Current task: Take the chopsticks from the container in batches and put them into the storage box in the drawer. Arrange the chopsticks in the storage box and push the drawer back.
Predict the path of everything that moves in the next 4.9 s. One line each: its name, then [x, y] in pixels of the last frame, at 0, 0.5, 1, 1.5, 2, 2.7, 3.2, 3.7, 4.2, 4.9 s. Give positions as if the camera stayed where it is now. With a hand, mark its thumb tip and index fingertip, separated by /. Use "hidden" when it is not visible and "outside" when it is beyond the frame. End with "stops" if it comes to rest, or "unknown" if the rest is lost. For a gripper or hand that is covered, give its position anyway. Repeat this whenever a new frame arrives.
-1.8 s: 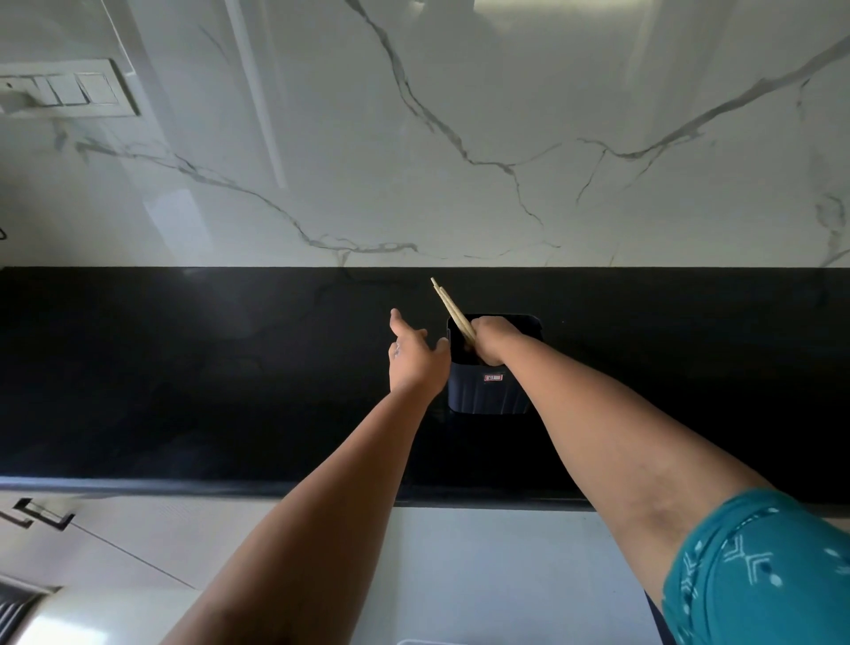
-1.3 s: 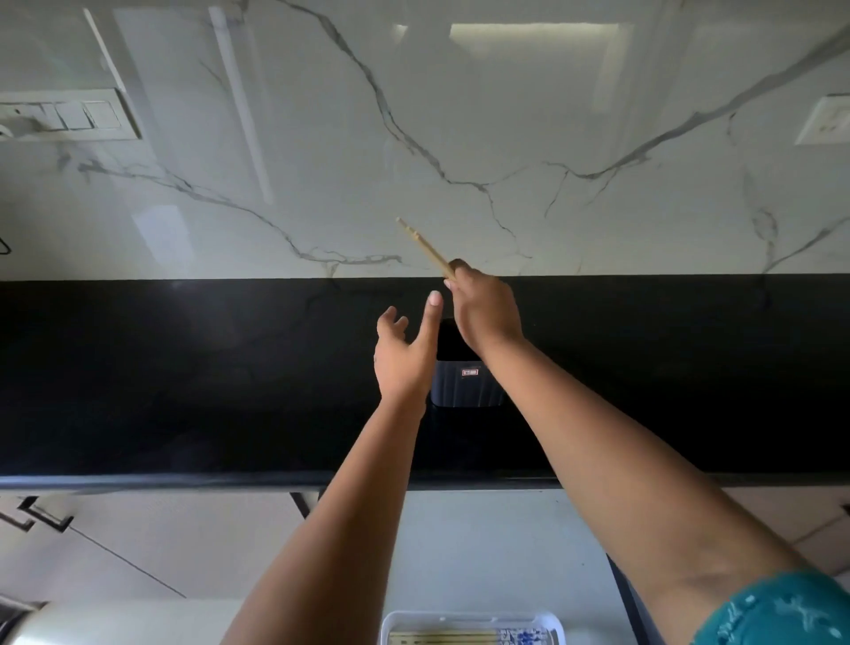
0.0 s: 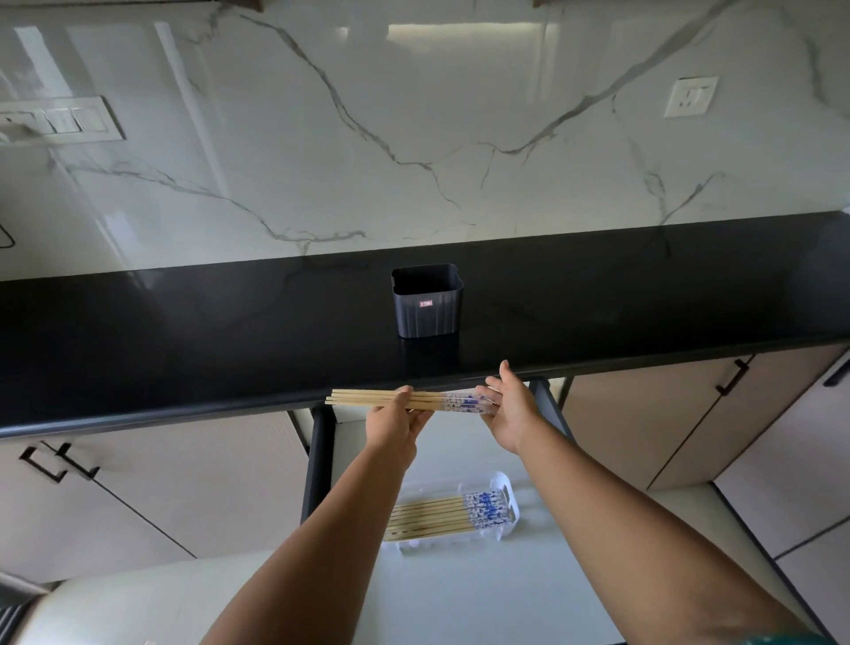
bunch of wooden chopsticks with blue patterned ends: [409, 400] [437, 428] [442, 441] [428, 463] [426, 496] [430, 508] [433, 512] hidden hidden hidden
left hand: [413, 390]/[413, 393] [451, 418]/[453, 420] [461, 433]/[463, 434] [455, 461]/[462, 460] [388, 486]/[391, 490] [372, 511]/[381, 516] [374, 512]/[371, 499] [383, 513]/[367, 489] [369, 520]/[367, 514] [378, 516]/[379, 512]
right hand: [497, 362]/[479, 379] [501, 406]/[491, 420] [500, 436]/[497, 440] [487, 483]/[470, 453] [486, 499]/[465, 484] [481, 500]/[464, 489] [484, 503]/[466, 489] [488, 510]/[472, 500] [523, 476]/[512, 480] [521, 473]/[514, 497]

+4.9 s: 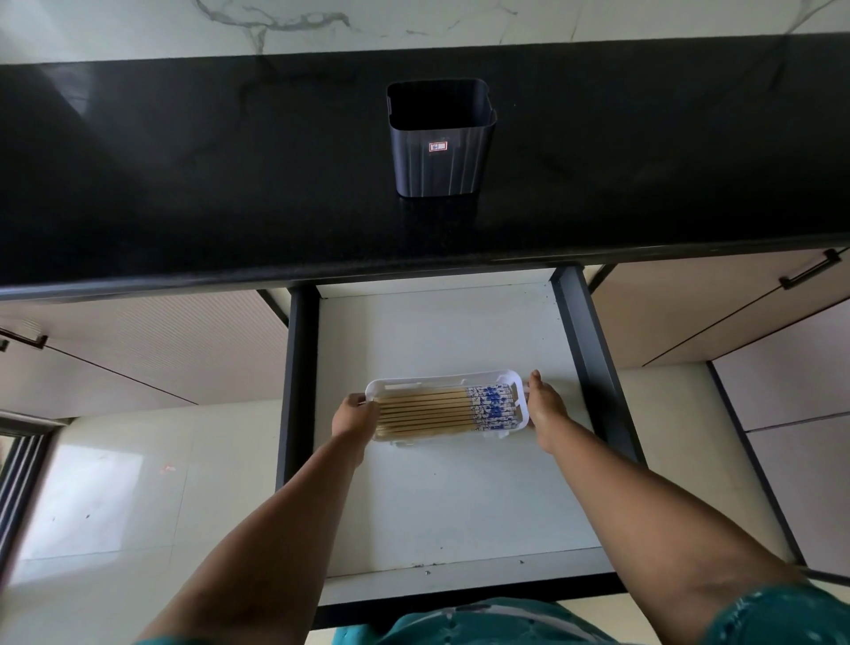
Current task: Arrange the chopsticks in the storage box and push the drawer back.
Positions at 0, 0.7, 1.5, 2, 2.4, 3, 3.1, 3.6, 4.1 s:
left hand: [371, 411]/[373, 404] [378, 409]/[368, 416] [376, 408]/[371, 411] [364, 407]/[360, 410] [359, 397]/[349, 414] [415, 434]/[399, 399] [424, 443]/[406, 400] [422, 446]/[401, 398] [376, 424]/[377, 434]
right hand: [538, 373]/[523, 393] [540, 380]/[523, 405] [535, 377]/[523, 399] [536, 372]/[518, 395] [537, 372]/[517, 398] [467, 423]/[468, 411] [462, 437]/[457, 407] [478, 426]/[476, 383] [515, 400]/[518, 402]

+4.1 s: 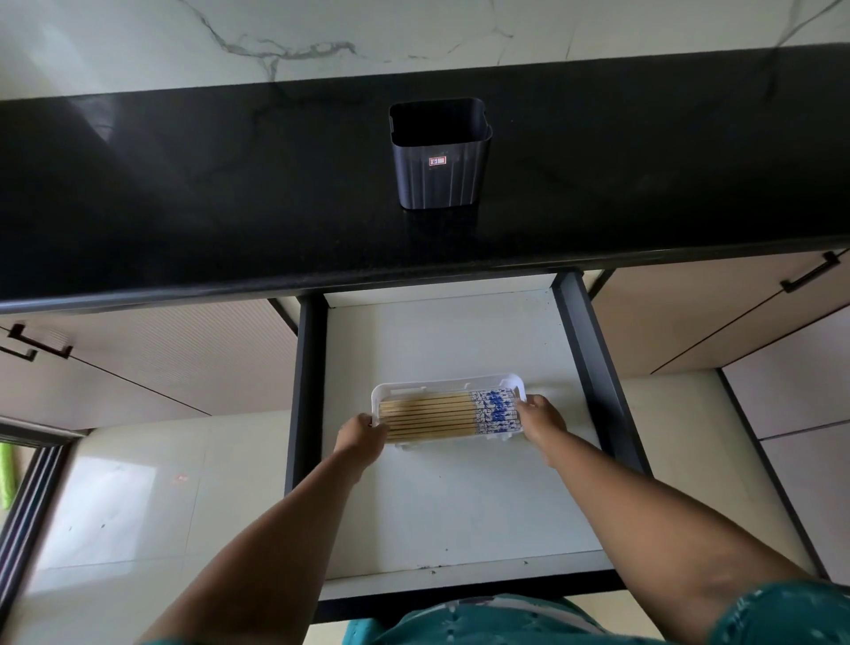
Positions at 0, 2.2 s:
white plastic storage box: [448, 411] [445, 323]
white kitchen drawer with dark sides: [454, 442] [461, 376]
left hand: [382, 427]/[382, 437] [387, 419]/[355, 407]

